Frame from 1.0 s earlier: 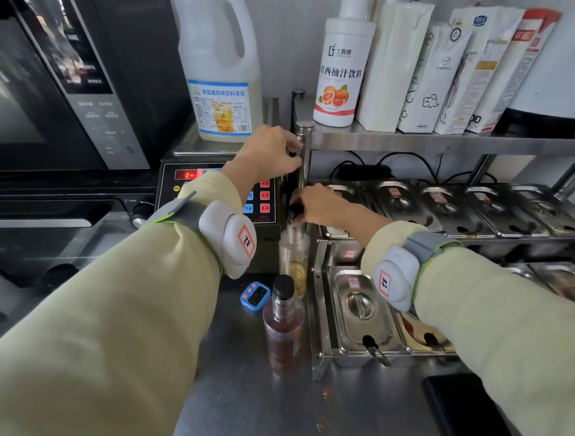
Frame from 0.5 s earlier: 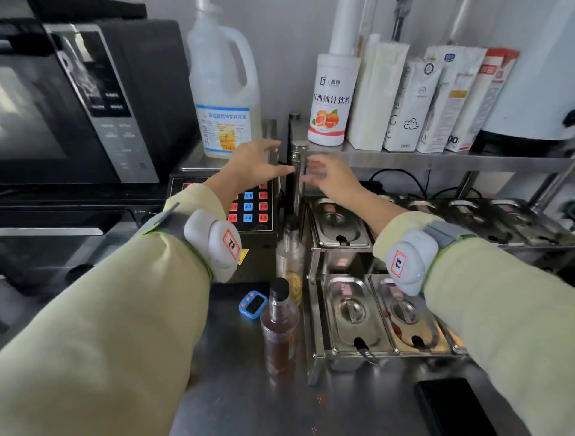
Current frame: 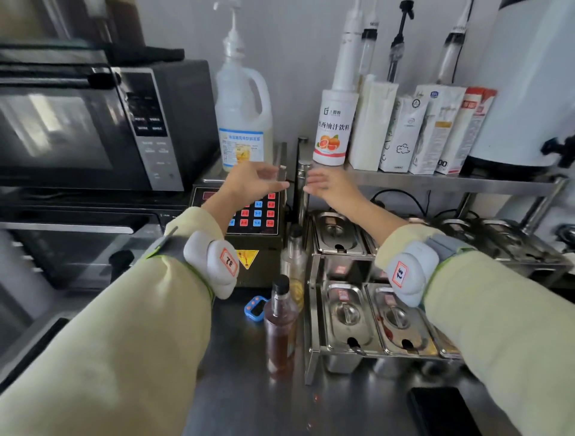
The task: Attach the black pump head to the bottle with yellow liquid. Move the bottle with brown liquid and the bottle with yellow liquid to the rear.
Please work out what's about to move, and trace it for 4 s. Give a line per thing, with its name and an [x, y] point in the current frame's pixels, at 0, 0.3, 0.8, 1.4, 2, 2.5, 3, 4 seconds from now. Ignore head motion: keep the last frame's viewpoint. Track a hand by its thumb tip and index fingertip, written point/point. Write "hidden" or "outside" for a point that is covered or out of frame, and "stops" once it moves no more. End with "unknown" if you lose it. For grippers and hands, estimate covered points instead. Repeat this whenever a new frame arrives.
black-capped bottle of brown liquid: [280, 327] [280, 327] [280, 327] [280, 327] [279, 330] [284, 308] [291, 296] [282, 294]
left hand: [290, 185]/[278, 171] [281, 206]/[269, 191] [264, 296]/[252, 274] [276, 329]/[265, 296] [279, 337]/[277, 310] [284, 310]/[281, 291] [292, 299]/[289, 277] [288, 292]/[270, 264]
right hand: [303, 193]/[308, 178] [299, 216]/[302, 200] [293, 302]/[300, 280] [288, 326]/[298, 294] [285, 325]/[290, 297] [288, 307]/[292, 279] [296, 293]/[298, 269] [306, 270]/[310, 257]

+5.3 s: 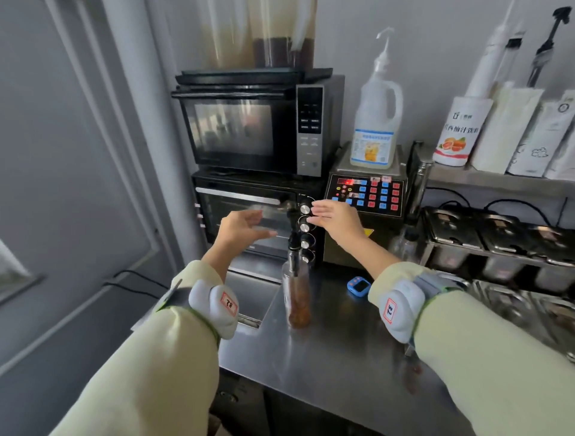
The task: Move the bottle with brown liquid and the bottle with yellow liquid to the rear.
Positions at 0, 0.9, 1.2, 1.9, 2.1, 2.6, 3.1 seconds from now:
amber syrup bottle with black pump: [296, 283] [296, 278] [300, 277] [373, 273] [396, 280] [408, 289] [406, 289]
left hand: [277, 235]/[262, 213] [297, 281]/[288, 264] [302, 279]/[294, 262] [377, 278]/[368, 256] [400, 284]/[390, 263] [413, 297]/[402, 275] [417, 299]/[398, 275]
right hand: [307, 221]/[312, 205] [300, 273]/[304, 256] [304, 272]/[309, 254] [379, 273]/[383, 253] [400, 279]/[407, 258] [414, 292]/[418, 274] [410, 291]/[416, 270]

